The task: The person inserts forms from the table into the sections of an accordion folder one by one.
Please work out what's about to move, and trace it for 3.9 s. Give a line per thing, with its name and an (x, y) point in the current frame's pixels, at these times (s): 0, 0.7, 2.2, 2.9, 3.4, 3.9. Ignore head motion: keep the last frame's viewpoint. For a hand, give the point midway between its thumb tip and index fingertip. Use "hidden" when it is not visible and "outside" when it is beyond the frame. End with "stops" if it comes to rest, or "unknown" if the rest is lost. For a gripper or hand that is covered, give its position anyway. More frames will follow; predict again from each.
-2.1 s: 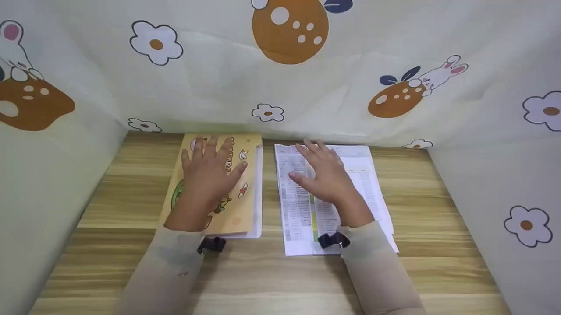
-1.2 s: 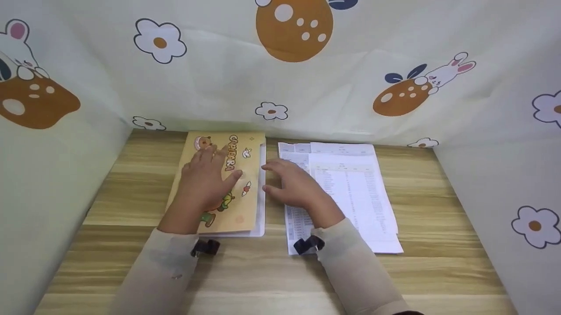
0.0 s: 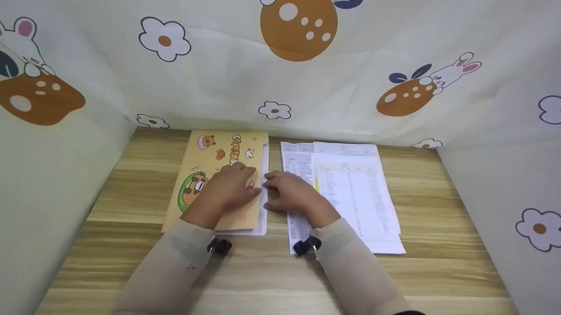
left hand: (254, 181) (259, 177) (254, 153) (243, 143) (216, 130) (211, 130)

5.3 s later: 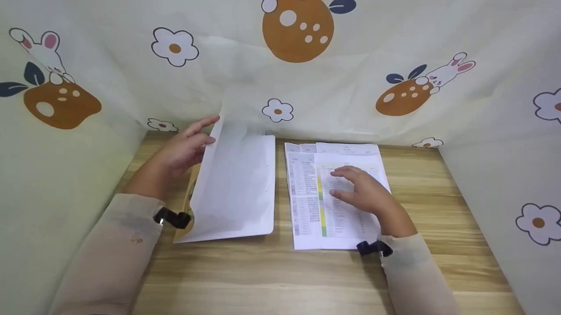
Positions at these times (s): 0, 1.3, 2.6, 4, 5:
printed form with yellow-green stripe: (358, 199) (357, 200) (357, 198) (308, 155) (266, 162)
right hand: (328, 186) (371, 191) (386, 187) (346, 145) (304, 142)

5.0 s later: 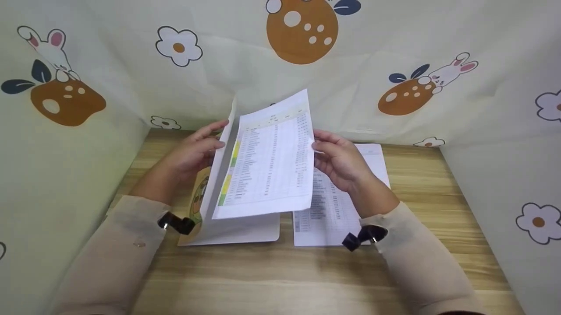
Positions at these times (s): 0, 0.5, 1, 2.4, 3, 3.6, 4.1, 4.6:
printed form with yellow-green stripe: (269, 161) (259, 163) (246, 167) (233, 174) (233, 176) stops
right hand: (307, 141) (295, 137) (273, 142) (250, 156) (248, 163) (285, 160) (336, 169) (351, 183)

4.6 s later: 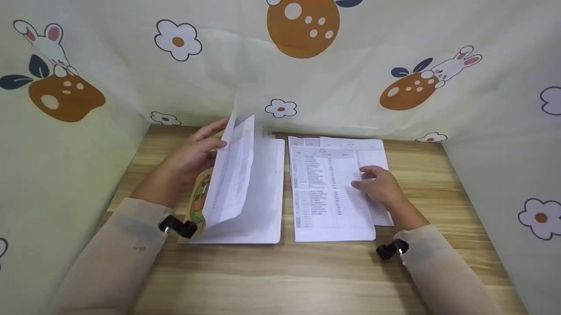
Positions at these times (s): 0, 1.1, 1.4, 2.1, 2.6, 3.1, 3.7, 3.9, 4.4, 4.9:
printed form with gray table: (331, 192) (332, 193) (332, 192) (333, 191) (330, 190) (331, 189) (333, 190) (334, 190) (341, 184) (335, 175)
right hand: (353, 179) (348, 190) (348, 189) (350, 189) (355, 184) (348, 190) (350, 187) (356, 184) (365, 177) (364, 165)

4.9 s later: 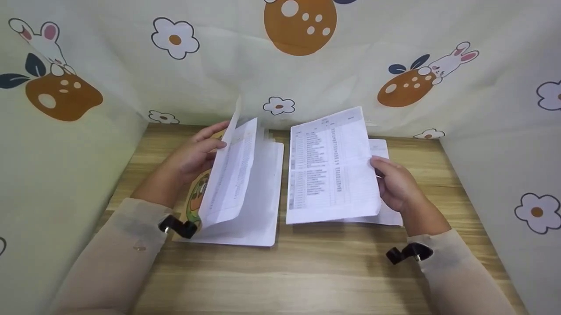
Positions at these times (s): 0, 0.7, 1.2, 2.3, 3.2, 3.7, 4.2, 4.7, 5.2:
printed form with gray table: (331, 167) (308, 157) (289, 168) (279, 175) (273, 173) (274, 176) (265, 177) (259, 179) (256, 181)
right hand: (363, 162) (342, 156) (324, 163) (315, 170) (305, 172) (308, 170) (288, 170) (269, 173) (261, 175)

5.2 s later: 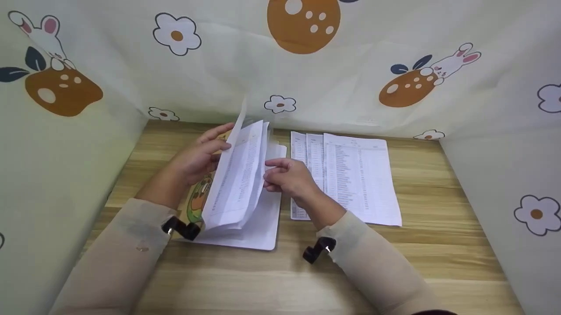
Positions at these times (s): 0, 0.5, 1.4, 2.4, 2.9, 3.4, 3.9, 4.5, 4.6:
printed form with gray table: (359, 178) (359, 178) (359, 178) (359, 178) (360, 177) (361, 178) (360, 174) (348, 168) (345, 167)
right hand: (261, 173) (278, 170) (365, 169) (383, 178) (385, 182) (388, 179) (387, 178) (380, 175) (378, 173)

